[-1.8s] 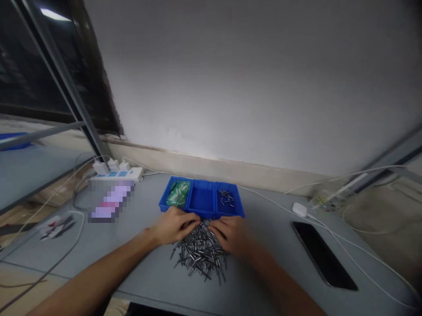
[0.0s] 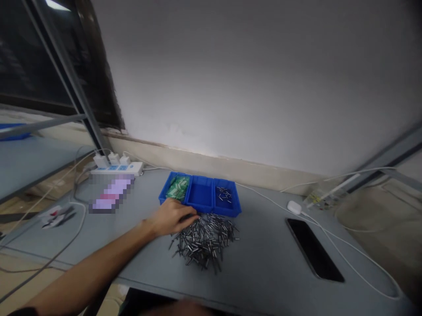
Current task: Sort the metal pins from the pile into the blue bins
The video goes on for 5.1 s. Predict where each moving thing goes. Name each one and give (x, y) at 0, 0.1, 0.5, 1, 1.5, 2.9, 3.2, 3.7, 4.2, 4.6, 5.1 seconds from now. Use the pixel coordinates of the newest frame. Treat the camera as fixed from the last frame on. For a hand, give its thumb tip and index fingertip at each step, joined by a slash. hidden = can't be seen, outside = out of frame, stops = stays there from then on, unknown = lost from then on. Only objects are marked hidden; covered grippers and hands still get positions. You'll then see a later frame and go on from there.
silver metal pin: hidden hidden (212, 285) (207, 277) (200, 278) (188, 239) (195, 219) (198, 208) (198, 214) stops
left hand: (196, 218)/(195, 217) (195, 212)/(195, 211) (213, 271)/(207, 282) (210, 273)/(210, 276) (205, 272)/(205, 278) (191, 232)/(185, 241) (194, 213)/(191, 221) (196, 204)/(195, 206) (195, 219)/(198, 215) stops

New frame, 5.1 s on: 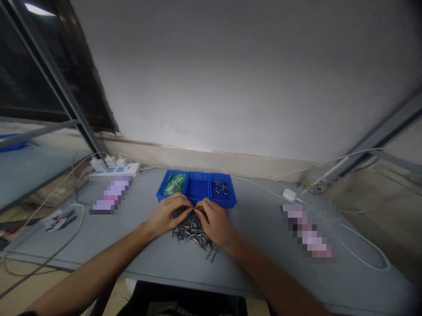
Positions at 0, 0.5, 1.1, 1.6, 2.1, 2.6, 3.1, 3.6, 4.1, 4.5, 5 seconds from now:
left hand: (191, 210)/(193, 208) (191, 211)/(193, 211) (191, 210)/(192, 209) (191, 210)/(192, 210) (189, 207)/(190, 208) (191, 212)/(194, 212) (188, 212)/(190, 213) (197, 238)/(194, 237) (193, 216)/(194, 215) (194, 218)/(193, 212) (196, 206)/(198, 206)
right hand: (197, 208)/(195, 212) (197, 208)/(196, 215) (197, 209)/(194, 212) (197, 208)/(195, 212) (200, 205)/(197, 211) (197, 209)/(197, 216) (230, 183)/(230, 178) (207, 200)/(203, 203) (196, 217)/(198, 224) (192, 216)/(193, 221) (202, 204)/(199, 205)

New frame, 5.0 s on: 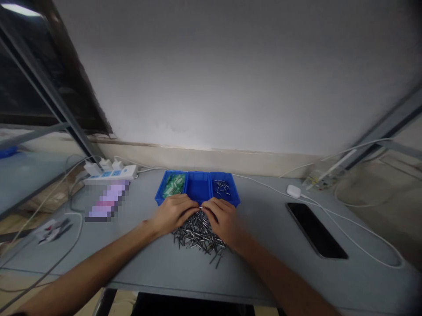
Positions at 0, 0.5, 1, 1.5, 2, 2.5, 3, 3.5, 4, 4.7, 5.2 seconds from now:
silver metal pin: (200, 208) (199, 212) (199, 211) (198, 211) (224, 185) hidden hidden hidden hidden hidden hidden
left hand: (198, 209)/(200, 208) (195, 215)/(198, 215) (193, 211)/(195, 212) (194, 213)/(196, 214) (189, 206)/(192, 206) (193, 214)/(196, 214) (192, 215)/(196, 217) (193, 216)/(200, 210) (194, 217)/(202, 208) (194, 217)/(192, 222) (192, 218)/(190, 224)
right hand: (204, 207)/(200, 208) (202, 210)/(200, 216) (205, 207)/(205, 215) (203, 210)/(201, 217) (228, 186)/(224, 183) (210, 204)/(205, 205) (207, 210)/(207, 211) (214, 212)/(213, 215) (209, 210)/(208, 211) (199, 215)/(200, 219) (198, 214)/(199, 219)

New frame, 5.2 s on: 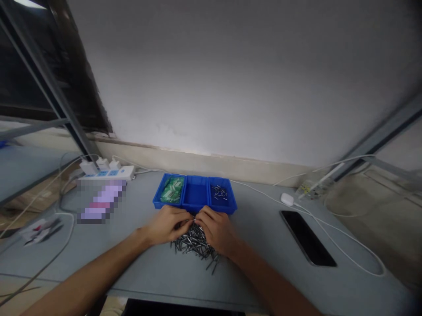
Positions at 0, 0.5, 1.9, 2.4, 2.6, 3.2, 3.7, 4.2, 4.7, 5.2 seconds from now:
left hand: (190, 222)/(187, 229) (191, 220)/(192, 224) (191, 218)/(193, 219) (192, 224)/(191, 226) (192, 233)/(193, 231) (189, 238)/(192, 237) (191, 232)/(190, 233) (184, 229)/(187, 231) (188, 219)/(189, 220) (191, 222)/(192, 222)
right hand: (197, 219)/(196, 224) (197, 217)/(196, 221) (207, 212)/(205, 219) (225, 201)/(217, 200) (209, 224)/(207, 229) (200, 232)/(203, 237) (198, 235)/(201, 238) (196, 233)/(200, 237) (197, 222)/(195, 223) (196, 220)/(196, 225)

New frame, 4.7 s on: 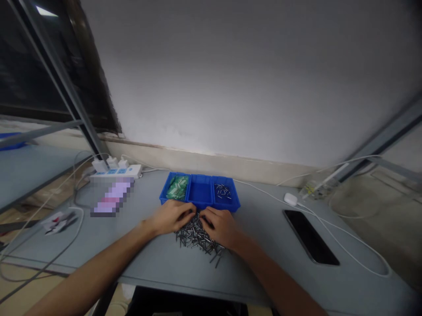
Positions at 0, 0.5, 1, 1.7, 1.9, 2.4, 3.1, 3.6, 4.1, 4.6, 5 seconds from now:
silver metal pin: (198, 213) (199, 216) (199, 216) (201, 214) (200, 215) (199, 215) (212, 207) hidden hidden hidden hidden
left hand: (193, 214)/(194, 215) (196, 217)/(197, 218) (196, 218)/(197, 219) (196, 217)/(196, 219) (196, 217)/(197, 219) (196, 216)/(197, 218) (195, 213)/(195, 214) (191, 223)/(192, 224) (192, 220)/(190, 222) (196, 215)/(196, 216) (196, 218)/(194, 222)
right hand: (202, 218)/(200, 219) (200, 216)/(200, 220) (201, 216)/(201, 221) (201, 215)/(200, 217) (201, 215)/(200, 218) (201, 215)/(201, 220) (214, 206)/(211, 210) (215, 203)/(212, 200) (204, 215)/(203, 218) (202, 217)/(201, 220) (200, 217)/(200, 219)

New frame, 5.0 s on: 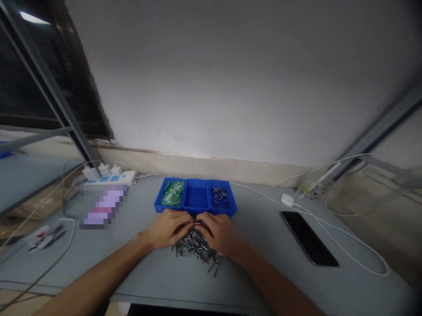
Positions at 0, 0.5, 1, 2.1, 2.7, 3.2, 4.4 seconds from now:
silver metal pin: (196, 224) (196, 222) (196, 223) (224, 197) hidden hidden hidden
left hand: (192, 225)/(191, 230) (192, 225)/(191, 230) (192, 226)/(190, 230) (190, 222)/(190, 226) (187, 243)/(184, 242) (186, 235)/(190, 236) (192, 223)/(193, 222)
right hand: (196, 225)/(197, 226) (198, 222)/(197, 225) (199, 222)/(198, 228) (228, 199)/(225, 197) (200, 237)/(203, 239) (197, 238)/(199, 239) (199, 223)/(195, 227)

